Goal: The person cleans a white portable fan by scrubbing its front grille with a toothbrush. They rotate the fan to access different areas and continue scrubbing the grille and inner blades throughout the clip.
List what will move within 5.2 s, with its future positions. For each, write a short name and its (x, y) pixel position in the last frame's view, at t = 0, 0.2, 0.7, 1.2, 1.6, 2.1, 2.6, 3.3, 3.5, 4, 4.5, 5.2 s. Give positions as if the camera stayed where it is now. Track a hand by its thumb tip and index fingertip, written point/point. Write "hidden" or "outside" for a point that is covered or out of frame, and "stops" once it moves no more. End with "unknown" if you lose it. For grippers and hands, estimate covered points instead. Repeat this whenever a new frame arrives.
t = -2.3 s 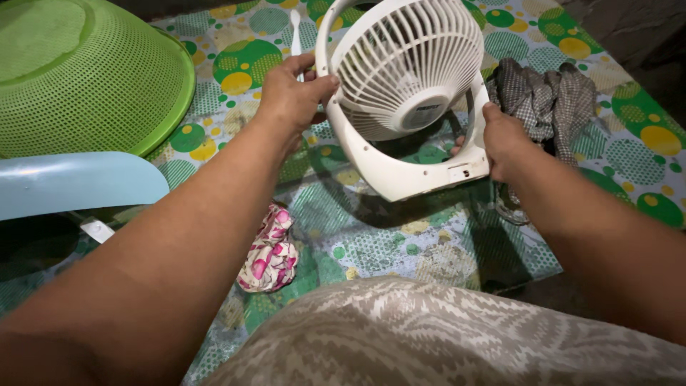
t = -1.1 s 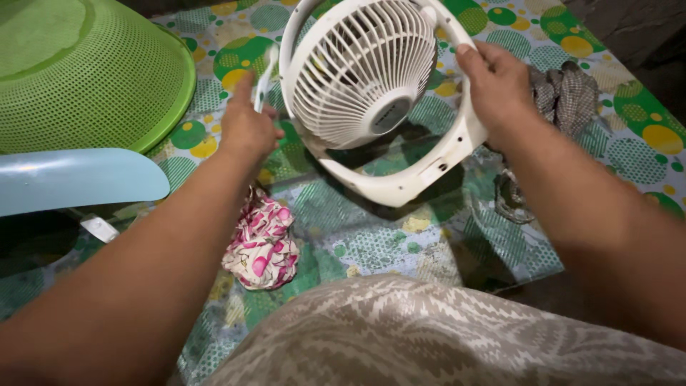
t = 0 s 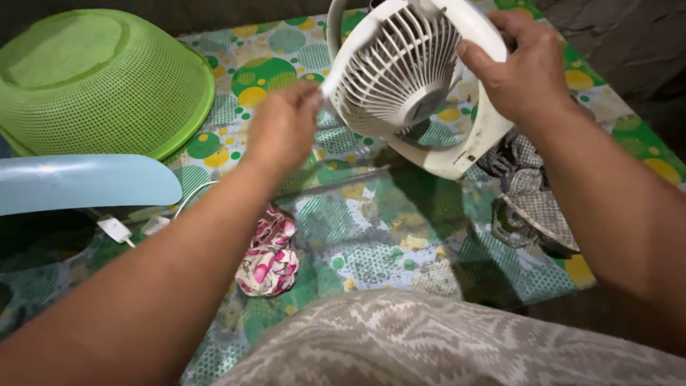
white portable fan: (407, 75) (414, 70) (409, 55) (409, 50) (416, 44) (400, 46) (377, 84) (385, 99) (383, 102) (366, 124) (356, 135) (353, 141)
white toothbrush: (329, 86) (337, 86) (329, 77) (346, 94) (355, 81) (312, 95) (262, 65) (268, 56) (262, 64) (245, 110) (289, 120) (345, 139)
left hand: (320, 92)/(320, 82) (317, 108)/(320, 107) (310, 106)/(310, 110) (331, 125)/(332, 129) (343, 102)/(351, 116) (293, 71)/(327, 102) (298, 42)/(305, 75) (306, 84)/(298, 89) (299, 94)/(294, 96) (274, 143)/(272, 140) (281, 143)/(275, 135) (328, 150)/(324, 161)
right hand: (465, 52)/(484, 23) (482, 67)/(503, 25) (482, 78)/(493, 41) (471, 68)/(489, 34) (481, 67)/(485, 44) (462, 74)/(481, 49) (424, 134)/(440, 111) (421, 38)/(439, 57) (407, 62)/(408, 83) (422, 138)/(411, 109) (404, 143)/(406, 113) (403, 145)/(409, 104)

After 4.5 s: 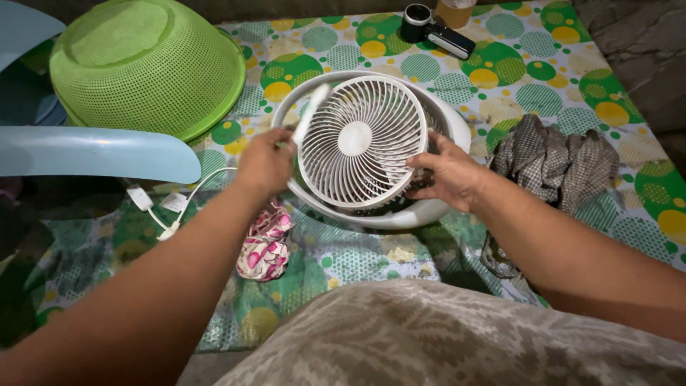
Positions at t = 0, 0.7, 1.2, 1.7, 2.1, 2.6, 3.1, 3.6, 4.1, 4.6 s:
white toothbrush: (304, 122) (353, 148) (352, 144) (366, 143) (389, 116) (381, 132) (364, 142) (352, 146) (379, 143) (392, 133)
left hand: (293, 143)/(290, 134) (334, 157)/(330, 166) (335, 154)/(331, 160) (351, 155)/(343, 162) (374, 125)/(362, 130) (364, 142)/(356, 150) (342, 151)/(335, 157) (333, 156)/(328, 161) (358, 154)/(352, 158) (375, 142)/(365, 148)
right hand: (408, 161)/(419, 131) (407, 163)/(422, 122) (410, 160)/(423, 120) (412, 154)/(425, 118) (411, 154)/(424, 119) (410, 154)/(424, 118) (411, 152)/(422, 120) stops

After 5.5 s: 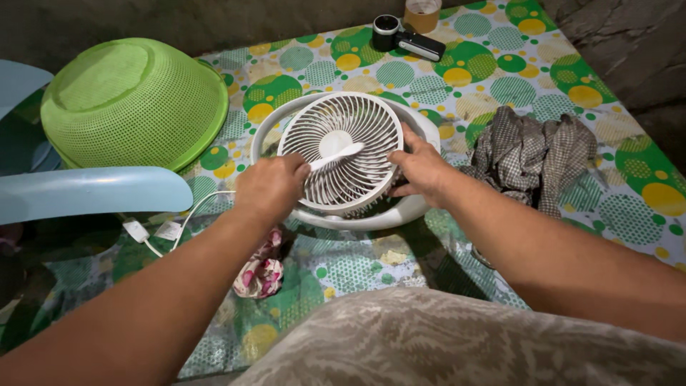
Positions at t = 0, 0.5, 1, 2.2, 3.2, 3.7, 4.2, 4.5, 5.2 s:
white toothbrush: (328, 160) (329, 162) (340, 167) (324, 171) (325, 178) (325, 179) (343, 190) (320, 186) (322, 187)
left hand: (308, 170)/(305, 171) (313, 169)/(309, 173) (318, 175)/(313, 179) (307, 180)/(305, 181) (310, 187)/(308, 190) (309, 190)/(304, 196) (328, 202)/(325, 209) (304, 199)/(302, 203) (310, 208)/(306, 211)
right hand: (389, 156)/(397, 124) (390, 155)/(400, 124) (391, 168)/(397, 126) (400, 140)/(386, 132) (397, 138)/(384, 142) (396, 136)/(382, 141) (396, 136)/(382, 140) (394, 137)/(383, 143) (393, 137)/(382, 146)

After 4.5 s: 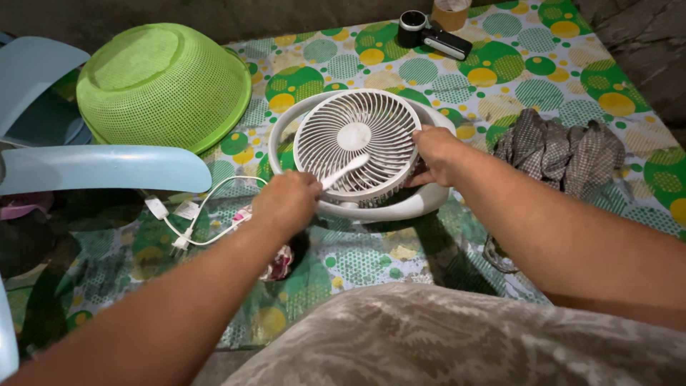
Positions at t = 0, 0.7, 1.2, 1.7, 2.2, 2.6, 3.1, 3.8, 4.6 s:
white toothbrush: (337, 175) (339, 176) (334, 173) (328, 171) (329, 167) (325, 200) (328, 208) (307, 196) (317, 169)
left hand: (320, 186)/(318, 190) (325, 195)/(321, 198) (318, 189)/(315, 196) (313, 184)/(307, 193) (314, 178)/(308, 186) (305, 214)/(302, 224) (305, 225)/(301, 231) (290, 215)/(287, 221) (302, 183)/(301, 191)
right hand: (414, 131)/(402, 137) (413, 132)/(401, 140) (412, 131)/(400, 139) (415, 129)/(405, 133) (416, 131)/(406, 135) (415, 134)/(405, 138) (414, 131)/(402, 137) (398, 128)/(395, 140) (399, 127)/(398, 135)

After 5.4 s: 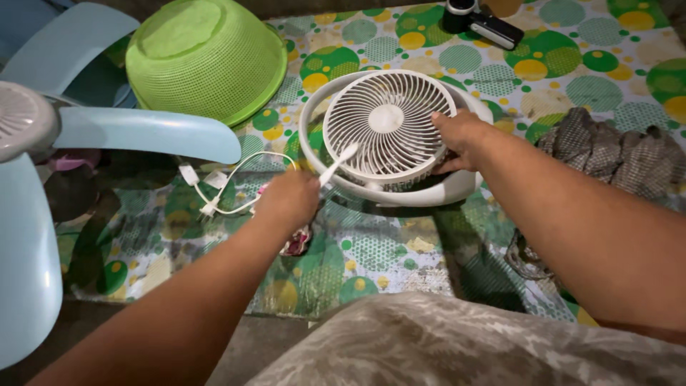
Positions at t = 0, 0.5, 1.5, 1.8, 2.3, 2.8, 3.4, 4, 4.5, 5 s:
white toothbrush: (332, 168) (341, 152) (322, 165) (336, 155) (340, 147) (326, 170) (324, 149) (325, 175) (324, 154) (309, 162)
left hand: (314, 191)/(312, 193) (325, 163)/(319, 172) (304, 180)/(300, 185) (316, 172)/(312, 175) (322, 159)/(312, 168) (309, 175)/(302, 183) (298, 170)/(297, 169) (302, 179)/(297, 190) (298, 161)/(292, 171) (283, 176)/(283, 181)
right hand: (433, 113)/(441, 120) (429, 116)/(429, 127) (436, 118)/(439, 121) stops

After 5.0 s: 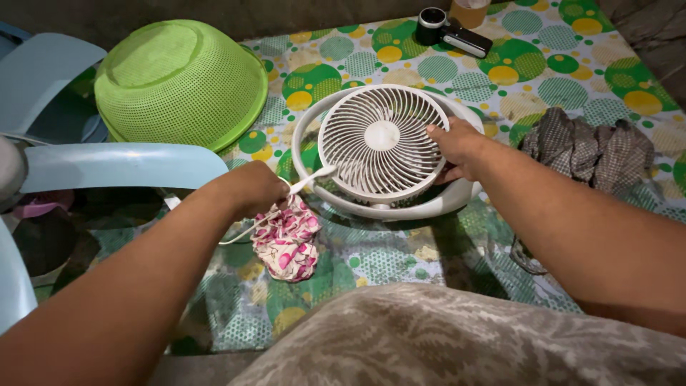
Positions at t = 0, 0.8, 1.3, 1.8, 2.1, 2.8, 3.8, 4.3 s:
white toothbrush: (303, 181) (308, 160) (328, 155) (328, 156) (301, 174) (362, 144) (295, 170) (296, 167)
left hand: (279, 199)/(278, 203) (292, 182)/(291, 181) (314, 165)/(304, 175) (309, 172)/(298, 174) (279, 183)/(274, 193) (350, 161)/(345, 167) (269, 181)/(266, 192) (277, 173)/(269, 189)

